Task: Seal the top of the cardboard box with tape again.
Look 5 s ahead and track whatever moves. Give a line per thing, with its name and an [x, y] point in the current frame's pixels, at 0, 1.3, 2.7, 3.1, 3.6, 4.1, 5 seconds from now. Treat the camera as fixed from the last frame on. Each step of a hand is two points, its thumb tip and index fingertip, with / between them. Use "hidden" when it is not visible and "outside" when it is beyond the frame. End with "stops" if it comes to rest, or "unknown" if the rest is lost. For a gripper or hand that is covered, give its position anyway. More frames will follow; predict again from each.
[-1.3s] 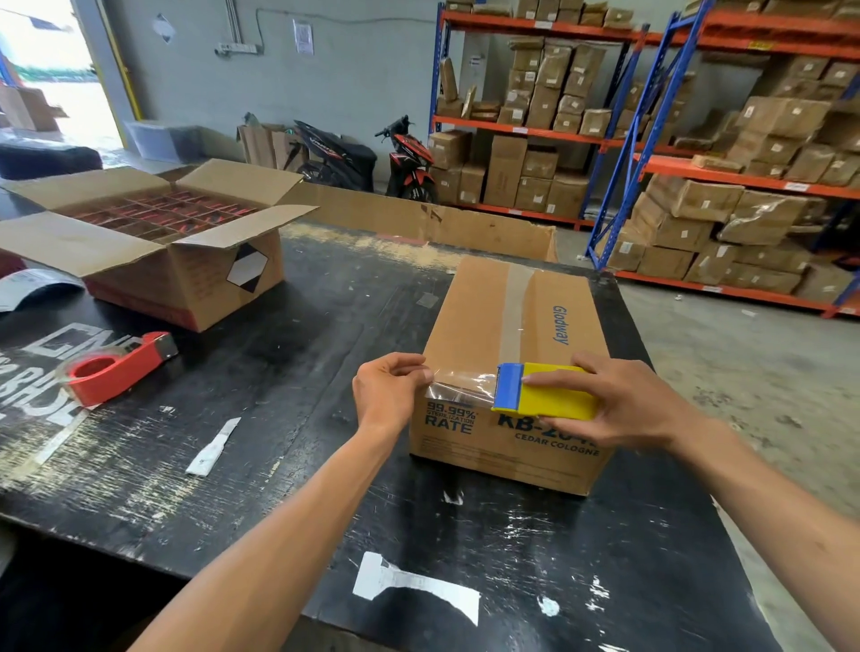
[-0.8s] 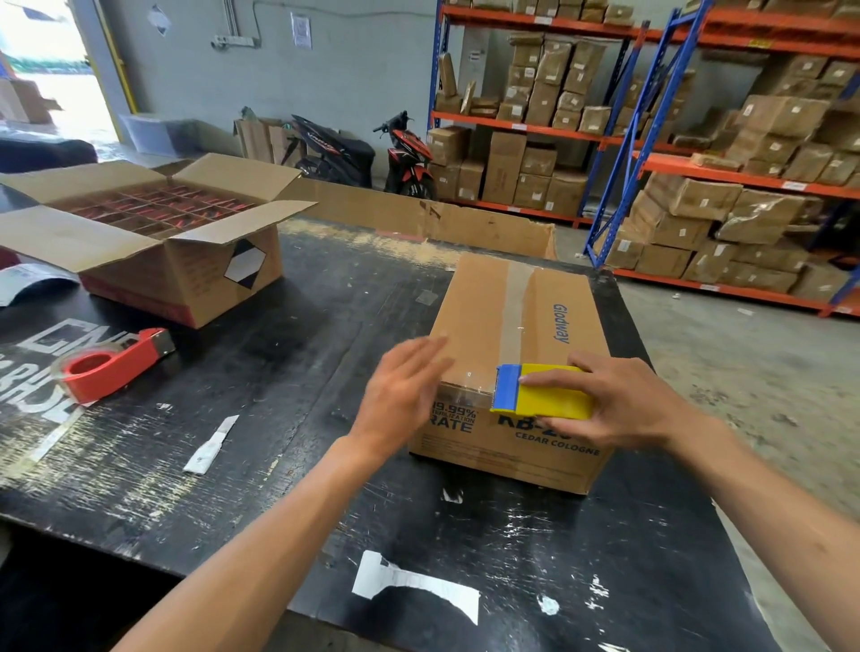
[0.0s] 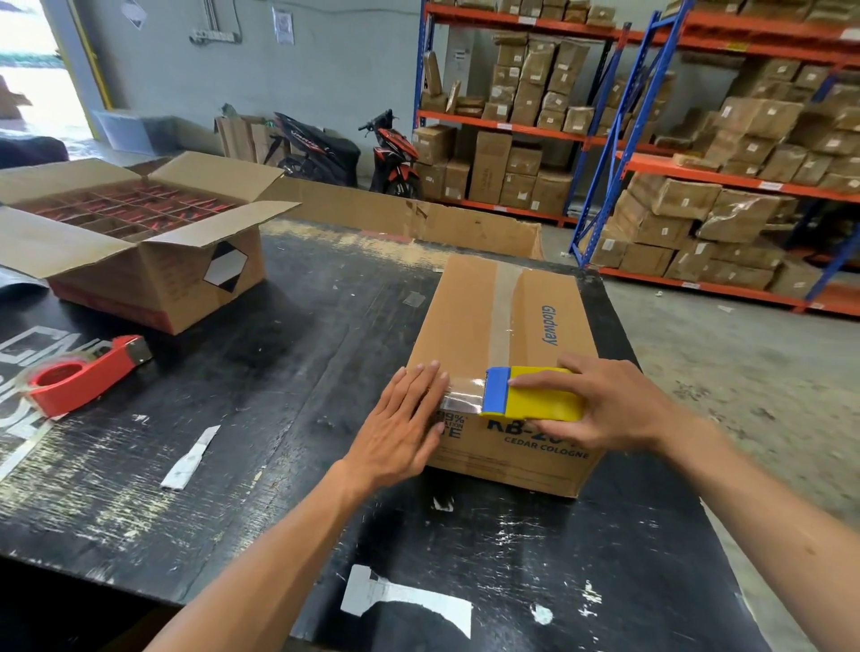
yellow and blue tape dispenser: [532, 394] [529, 393] [607, 410] [646, 416] [641, 411] [635, 415] [628, 450]
left hand: [442, 423]/[441, 372] [462, 396]/[477, 359] [503, 402]/[514, 359] [540, 417]/[533, 366] [571, 416]/[574, 364] [558, 410]/[573, 374] [547, 411]/[568, 378]
right hand: [532, 422]/[510, 377] [525, 419]/[503, 377] [607, 439]/[583, 399] [651, 447]/[622, 397] [647, 443]/[618, 402] [639, 443]/[612, 398] [646, 499]/[619, 458]

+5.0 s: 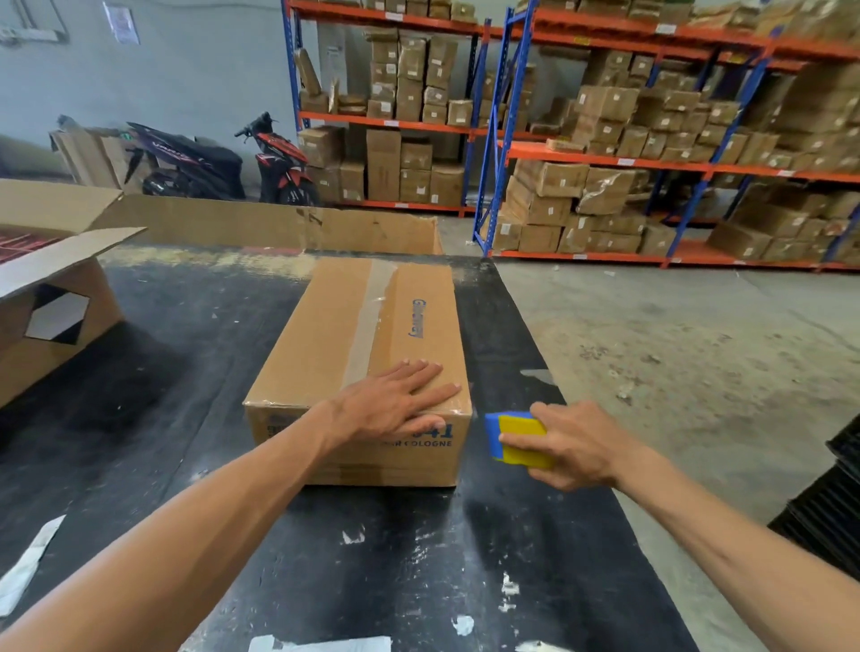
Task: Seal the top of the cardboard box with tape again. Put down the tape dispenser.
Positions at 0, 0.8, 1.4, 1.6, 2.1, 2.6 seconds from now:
closed Glodway cardboard box: [365, 367] [365, 367] [377, 380] [382, 376] [386, 377] [377, 382]
yellow and blue tape dispenser: [520, 440] [525, 413] [494, 376] [477, 382] [425, 439] [381, 515]
left hand: [440, 417]/[458, 379] [475, 391]/[436, 348] [408, 394]/[384, 337] [429, 389]/[399, 349] [393, 391]/[386, 339] [394, 402]/[397, 355]
right hand: [541, 483]/[513, 449] [543, 465]/[523, 430] [485, 399]/[477, 356] [466, 405]/[461, 364] [420, 460]/[406, 417] [373, 500]/[371, 485]

